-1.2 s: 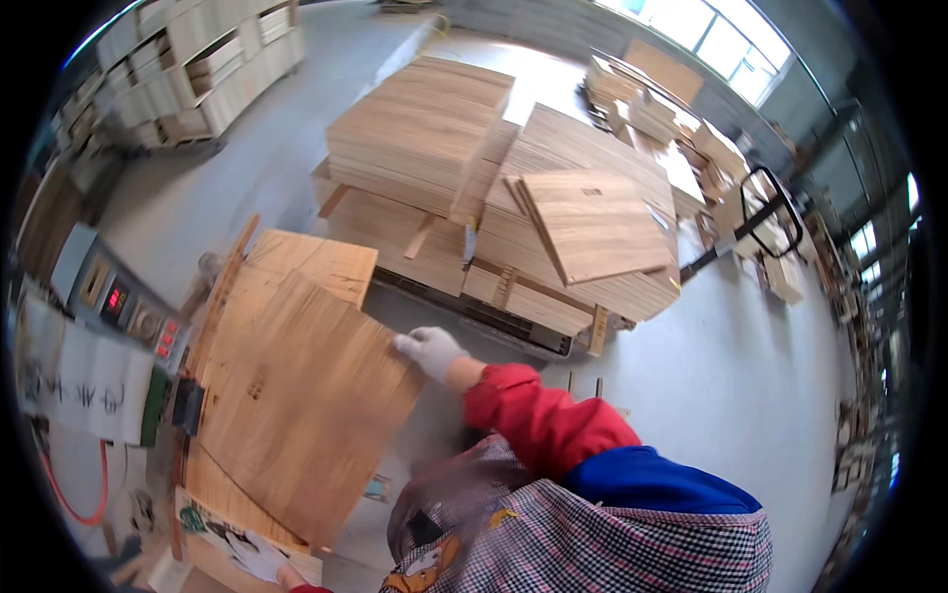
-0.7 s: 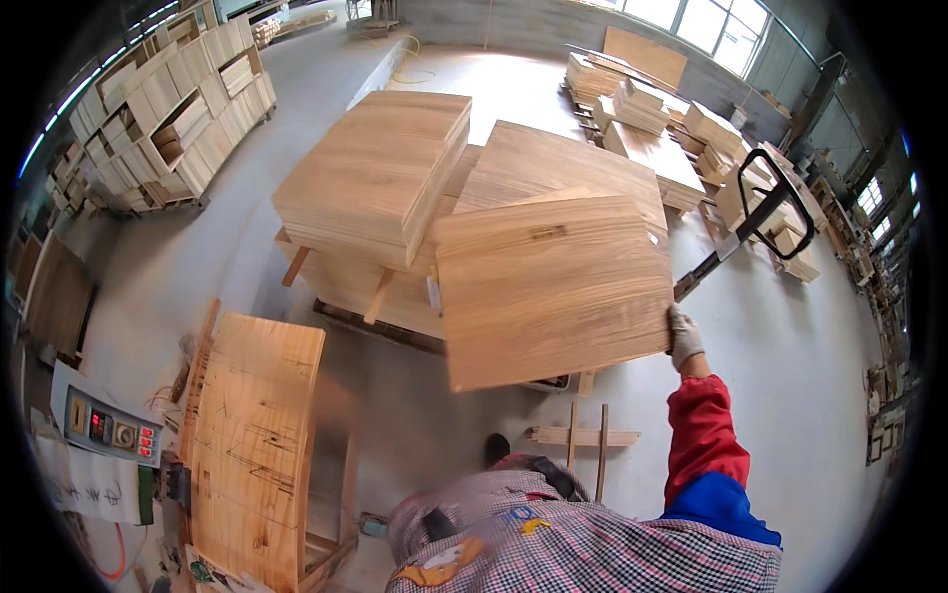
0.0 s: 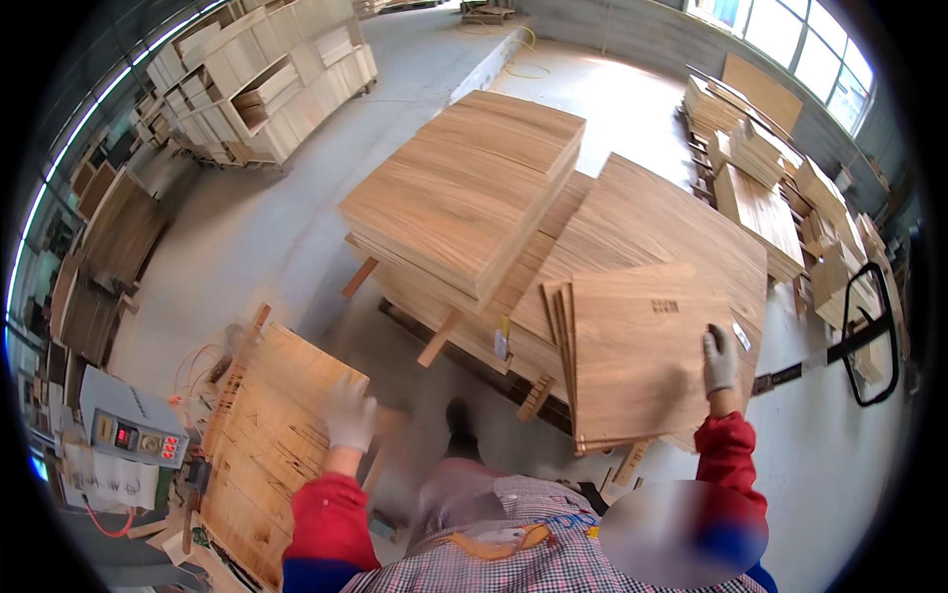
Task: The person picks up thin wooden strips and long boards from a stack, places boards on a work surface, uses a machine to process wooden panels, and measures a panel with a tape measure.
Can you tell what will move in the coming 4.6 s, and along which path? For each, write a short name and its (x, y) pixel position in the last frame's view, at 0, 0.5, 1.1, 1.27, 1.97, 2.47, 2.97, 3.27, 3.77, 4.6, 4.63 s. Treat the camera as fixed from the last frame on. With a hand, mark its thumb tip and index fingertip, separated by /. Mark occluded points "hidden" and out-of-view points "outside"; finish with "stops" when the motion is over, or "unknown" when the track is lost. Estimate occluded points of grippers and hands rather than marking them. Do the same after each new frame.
wooden panel with stamped logo: (649, 357) (649, 336) stops
wood-grain panel: (440, 203) (444, 210) (456, 246) (452, 247) (421, 243) (408, 384) (322, 469) (286, 487) (285, 484) (272, 485) (272, 485)
left hand: (369, 402)/(360, 382) (354, 222)/(344, 212) (390, 301)/(375, 260) (401, 306)/(411, 278) (323, 345)/(326, 321) (329, 460)/(310, 439) (263, 564)/(240, 557) stops
right hand: (706, 337)/(709, 326) (494, 286)/(508, 286) (532, 325)/(527, 329) (533, 327)/(528, 324) (596, 282)/(559, 285) (522, 351)/(507, 349) (375, 484)/(378, 473) (341, 520)/(346, 520) (358, 496)/(314, 454) (339, 497)/(299, 463) (339, 497)/(299, 463)

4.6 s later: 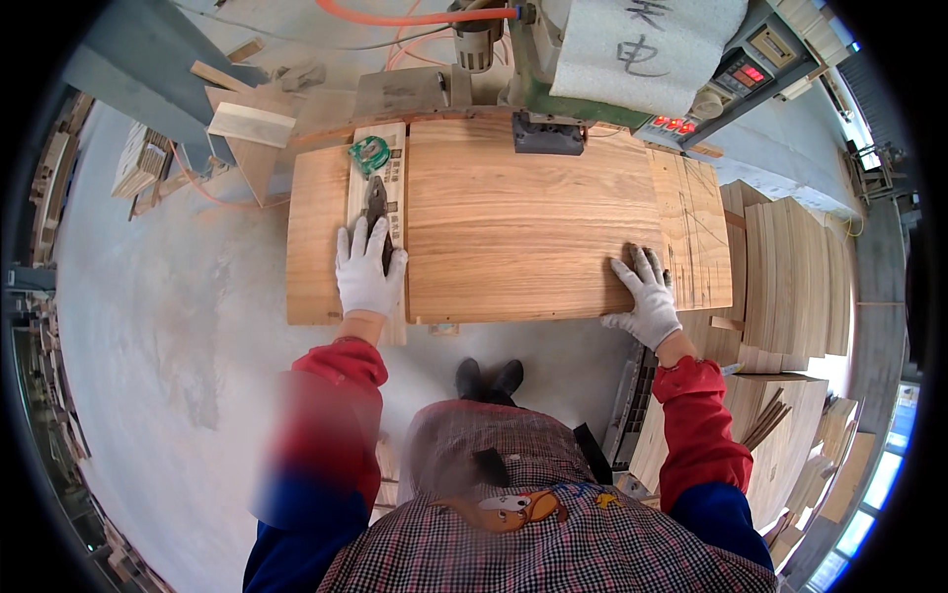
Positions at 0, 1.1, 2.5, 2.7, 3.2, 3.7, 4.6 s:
right hand: (607, 324)/(616, 260) (583, 323)/(591, 268) unknown

